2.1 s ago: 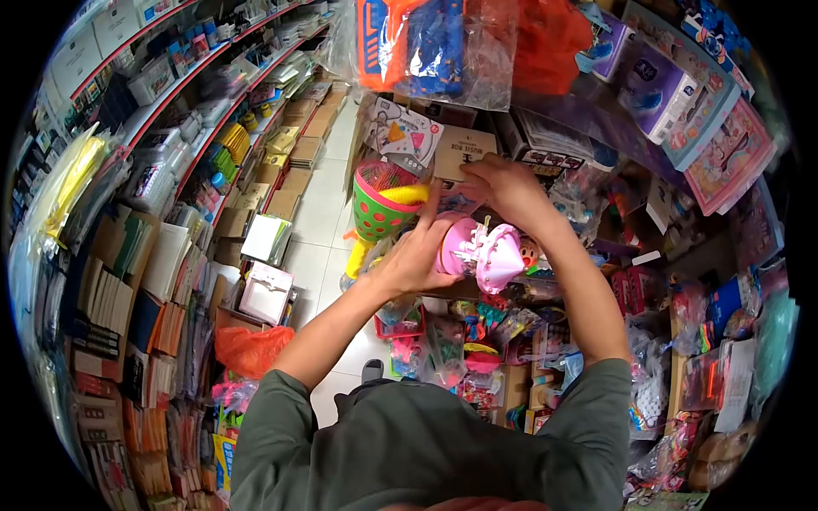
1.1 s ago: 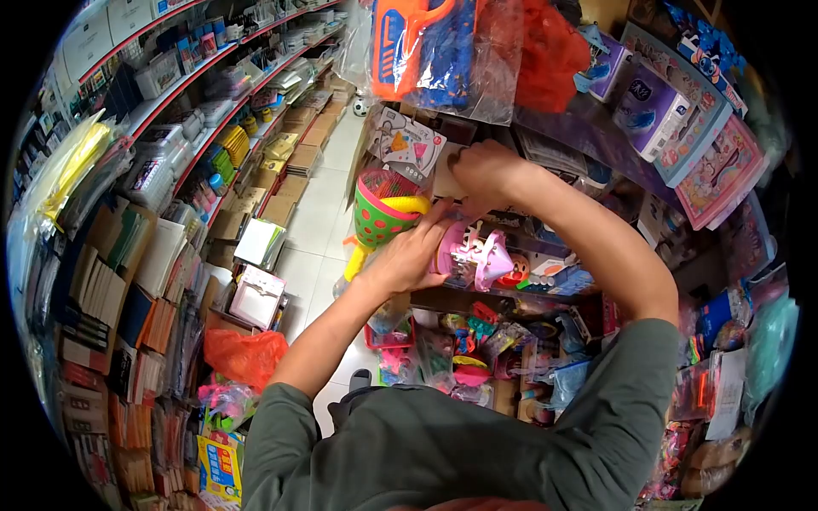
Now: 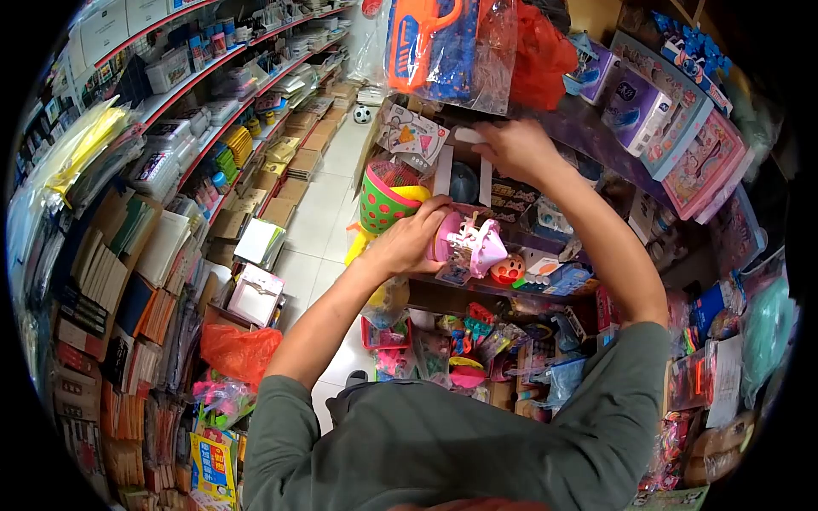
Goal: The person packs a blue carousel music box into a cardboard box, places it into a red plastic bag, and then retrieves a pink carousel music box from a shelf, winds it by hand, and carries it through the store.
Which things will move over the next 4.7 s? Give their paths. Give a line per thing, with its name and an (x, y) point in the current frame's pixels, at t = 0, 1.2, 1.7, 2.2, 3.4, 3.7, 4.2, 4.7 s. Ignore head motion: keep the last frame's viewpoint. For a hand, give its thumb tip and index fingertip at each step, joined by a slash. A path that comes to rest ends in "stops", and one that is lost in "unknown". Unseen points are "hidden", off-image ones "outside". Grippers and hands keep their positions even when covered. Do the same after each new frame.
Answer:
pink carousel music box: (468, 244) (459, 256) (455, 258) (461, 258) (459, 260) (457, 262) (459, 259) (465, 247)
cardboard music box carton: (464, 183) (474, 186) (472, 189) (470, 185) (476, 181) (472, 184) (469, 186) (490, 168)
left hand: (444, 262)/(451, 210) (440, 271)/(453, 221) (434, 272)/(446, 223) (440, 276)/(444, 226) (440, 275)/(448, 223) (436, 281)/(444, 227) (441, 276)/(449, 224) (449, 264)/(453, 210)
right hand: (482, 156)/(486, 141) (498, 179)/(483, 176) (491, 185)/(454, 170) (509, 189)/(471, 168) (500, 176)/(487, 152) (509, 189)/(488, 163) (485, 193)/(480, 171) (498, 174)/(505, 146)

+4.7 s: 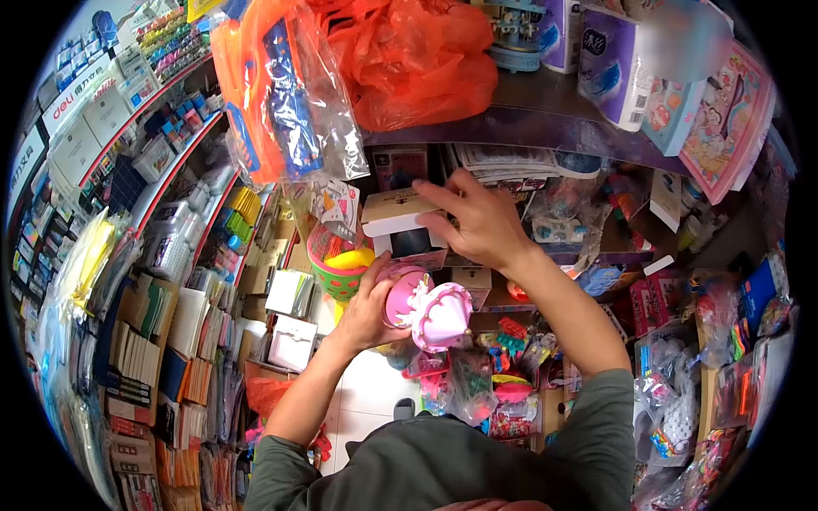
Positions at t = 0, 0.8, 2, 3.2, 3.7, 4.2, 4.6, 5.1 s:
pink carousel music box: (426, 307) (426, 292) (420, 297) (398, 337) (415, 356) (285, 451) outside hidden
cardboard music box carton: (406, 227) (408, 212) (407, 217) (399, 207) (399, 207) (399, 207) hidden hidden
left hand: (414, 325)/(399, 272) (417, 317)/(397, 262) (423, 326)/(396, 280) (406, 377)/(388, 328) (396, 390)/(425, 355) (270, 464)/(303, 450) outside unknown
right hand: (424, 228)/(426, 188) (423, 229)/(413, 201) (428, 226)/(404, 198) (492, 373)/(487, 370) (492, 406)/(487, 407) (444, 417)/(440, 416) outside outside

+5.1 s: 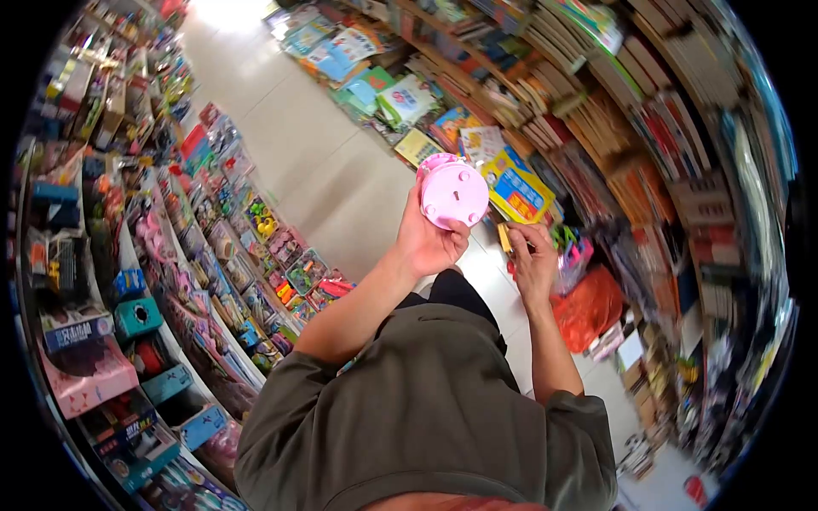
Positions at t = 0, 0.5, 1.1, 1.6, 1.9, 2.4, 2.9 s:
pink carousel music box: (451, 190) (357, 88) (221, 72) (179, 55) (178, 28) (184, 4) outside
left hand: (423, 177)/(467, 186) (328, 91)/(364, 78) (205, 84)/(226, 64) (167, 66)/(186, 48) (166, 39)/(184, 24) (175, 10)/(194, 1) outside
right hand: (512, 233)/(512, 228) (411, 87)/(404, 85) (258, 55)/(255, 62) (214, 31)/(209, 38) outside/(208, 0) outside outside

